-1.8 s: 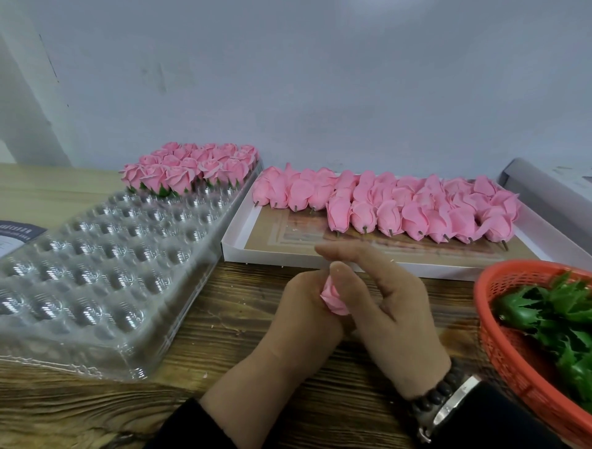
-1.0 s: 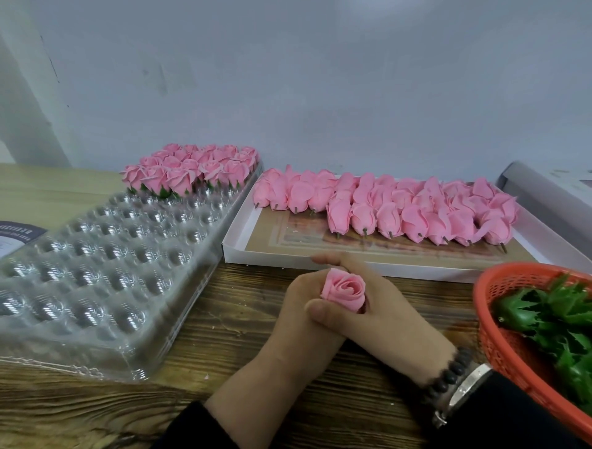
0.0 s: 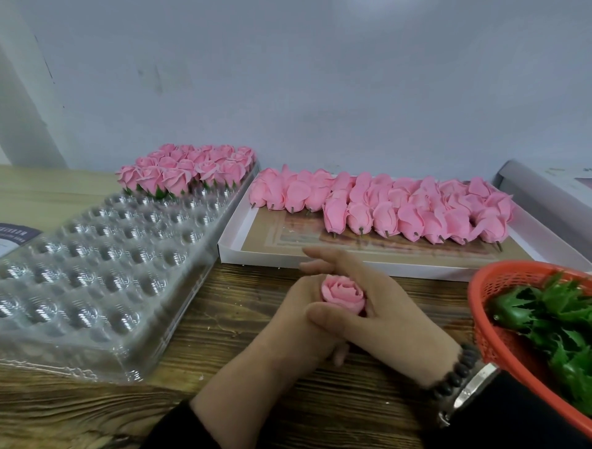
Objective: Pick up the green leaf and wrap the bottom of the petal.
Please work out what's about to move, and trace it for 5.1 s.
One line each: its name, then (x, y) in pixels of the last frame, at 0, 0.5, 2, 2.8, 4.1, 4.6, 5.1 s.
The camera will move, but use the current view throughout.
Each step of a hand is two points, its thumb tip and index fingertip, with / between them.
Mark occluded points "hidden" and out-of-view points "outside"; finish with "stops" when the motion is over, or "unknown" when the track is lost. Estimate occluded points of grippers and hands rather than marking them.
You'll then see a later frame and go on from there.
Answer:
pink rose with green base: (342, 293) (353, 294) (339, 287) (346, 298) (317, 275) (350, 295) (335, 285)
left hand: (372, 309)/(372, 324) (362, 292)/(381, 284) (371, 293)/(383, 293) (371, 312)/(376, 322) (341, 276)/(337, 287) (359, 313)/(373, 312) (364, 293)/(363, 296)
right hand: (295, 310)/(296, 249) (310, 271)/(288, 269) (307, 305)/(306, 245) (320, 283)/(295, 261) (328, 268)/(320, 224) (315, 272)/(288, 277) (360, 255)/(326, 240)

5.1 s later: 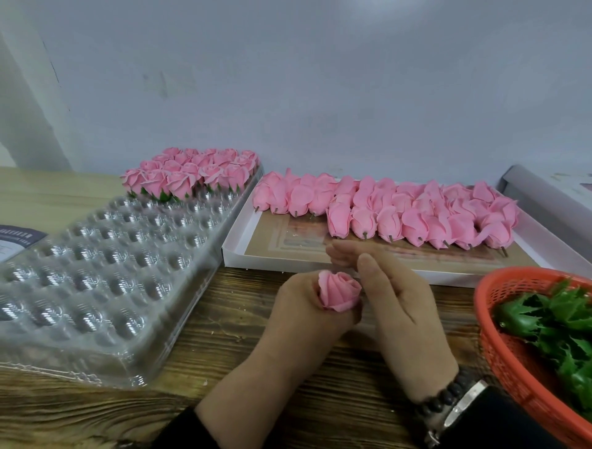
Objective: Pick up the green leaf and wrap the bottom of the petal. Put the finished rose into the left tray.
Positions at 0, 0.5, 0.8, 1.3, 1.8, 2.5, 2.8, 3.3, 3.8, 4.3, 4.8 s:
pink rose with green base: (339, 291) (332, 291) (328, 290) (318, 300) (326, 302) (340, 283) (341, 284) (338, 288) (338, 288) (332, 273) (176, 169)
left hand: (368, 298)/(367, 302) (352, 296)/(369, 291) (352, 303)/(359, 307) (330, 315)/(335, 309) (344, 334)/(348, 266) (345, 302)/(345, 280) (348, 300)/(351, 277) (344, 298)/(345, 280) (340, 294)/(343, 281) (349, 275)/(331, 275) (184, 152)/(155, 128)
right hand: (364, 261)/(329, 245) (321, 284)/(288, 276) (334, 275)/(309, 245) (315, 308)/(291, 283) (319, 314)/(305, 298) (341, 283)/(334, 272) (338, 285)/(331, 275) (329, 293)/(326, 282) (328, 296)/(326, 286) (353, 276)/(338, 247) (331, 289)/(329, 259)

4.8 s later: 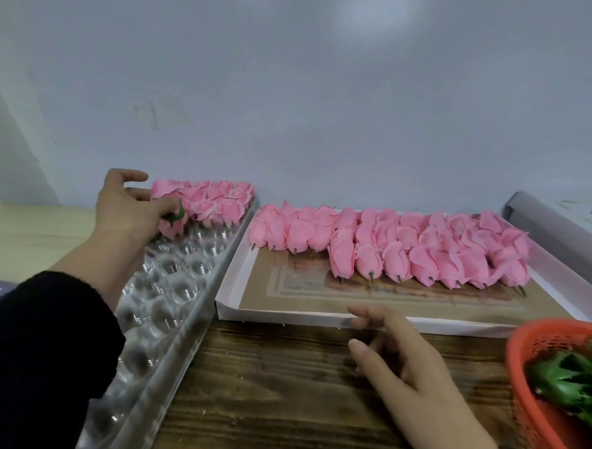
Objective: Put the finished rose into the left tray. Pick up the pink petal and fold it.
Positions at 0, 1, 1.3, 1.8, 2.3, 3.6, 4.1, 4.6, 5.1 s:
pink rose with green base: (170, 211) (200, 221) (205, 215) (201, 225) stops
pink rose bud: (342, 258) (342, 258) (342, 258) (342, 258) (342, 258) (335, 259) (354, 331) (369, 340) (347, 356)
left hand: (179, 193)/(148, 169) (203, 231)/(193, 217) (215, 227)/(194, 212) (271, 239)/(268, 228) (325, 294)/(328, 295) (334, 253)/(318, 256) (378, 348)/(341, 352) (391, 375)/(368, 274) (379, 392)/(367, 333)
right hand: (343, 350)/(341, 317) (339, 373)/(331, 312) (342, 365)/(337, 306) (347, 356)/(339, 344) (358, 356)/(350, 361) (367, 334)/(362, 341) (362, 337)/(352, 351) (357, 342)/(350, 333) (339, 375)/(323, 345)

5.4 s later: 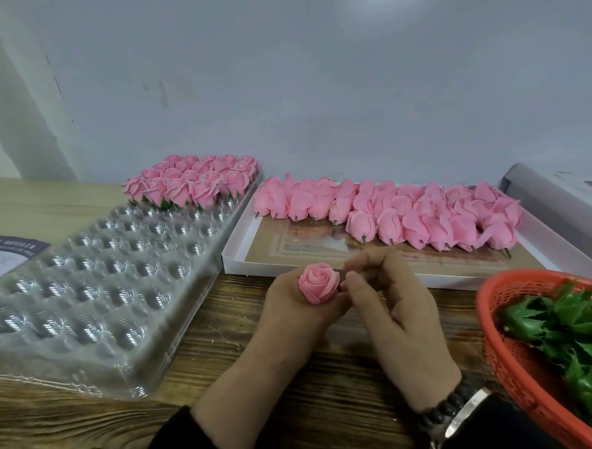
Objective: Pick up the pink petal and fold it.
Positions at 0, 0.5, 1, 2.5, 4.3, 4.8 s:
pink rose bud: (318, 283) (339, 293) (329, 300) (297, 273) (326, 296) (328, 297)
left hand: (359, 296)/(356, 296) (366, 325)/(349, 269) (350, 315)/(369, 305) (336, 274)/(340, 281) (481, 279)/(478, 272) unknown
right hand: (341, 278)/(340, 267) (326, 291)/(328, 280) (308, 302)/(302, 281) (324, 293)/(321, 276) (341, 294)/(337, 286) (330, 298)/(338, 289)

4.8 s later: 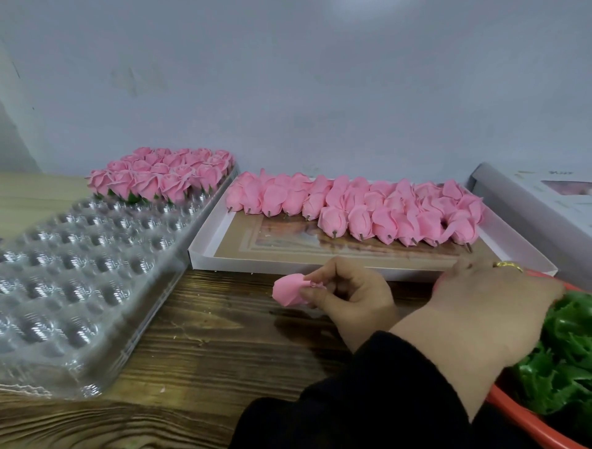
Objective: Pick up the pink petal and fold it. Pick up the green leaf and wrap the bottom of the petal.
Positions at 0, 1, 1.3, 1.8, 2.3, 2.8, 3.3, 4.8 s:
pink rose bud: (293, 290) (320, 283) (323, 261) (314, 260) (307, 266) (302, 273) (288, 280) (279, 292)
green plastic leaf sepal: hidden (341, 267) (288, 271) (276, 272) (272, 269) (279, 274) (277, 266) hidden
right hand: (296, 291)/(302, 282) (308, 273)/(308, 266) (332, 264)/(338, 261) (321, 266)/(328, 258) (312, 275)/(319, 265) (306, 282)/(305, 278) (295, 280)/(295, 285) (274, 289)/(262, 279)

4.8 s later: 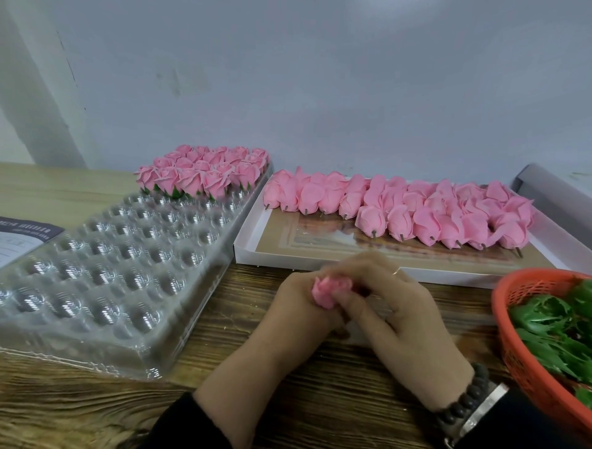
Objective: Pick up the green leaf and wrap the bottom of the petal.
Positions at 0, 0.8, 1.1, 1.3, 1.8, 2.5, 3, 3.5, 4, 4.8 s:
pink rose bud: (330, 290) (311, 272) (305, 272) (307, 271) (308, 266) (338, 294) (332, 303) (298, 265) (313, 267) (339, 290)
green plastic leaf sepal: hidden (340, 292) (330, 292) (333, 293) hidden hidden hidden (326, 292) (338, 299) hidden
left hand: (356, 306)/(356, 308) (341, 253)/(368, 257) (338, 252)/(357, 264) (342, 255)/(358, 262) (348, 270)/(352, 271) (359, 310)/(354, 282) (349, 314)/(354, 310) (347, 255)/(353, 254) (371, 274)/(363, 288) (354, 310)/(355, 272)
right hand: (330, 286)/(318, 277) (314, 302)/(327, 284) (310, 310)/(331, 275) (311, 305)/(326, 286) (334, 279)/(341, 266) (324, 299)/(330, 285) (318, 303)/(320, 299) (311, 313)/(329, 281) (316, 316)/(318, 302) (333, 294)/(328, 289)

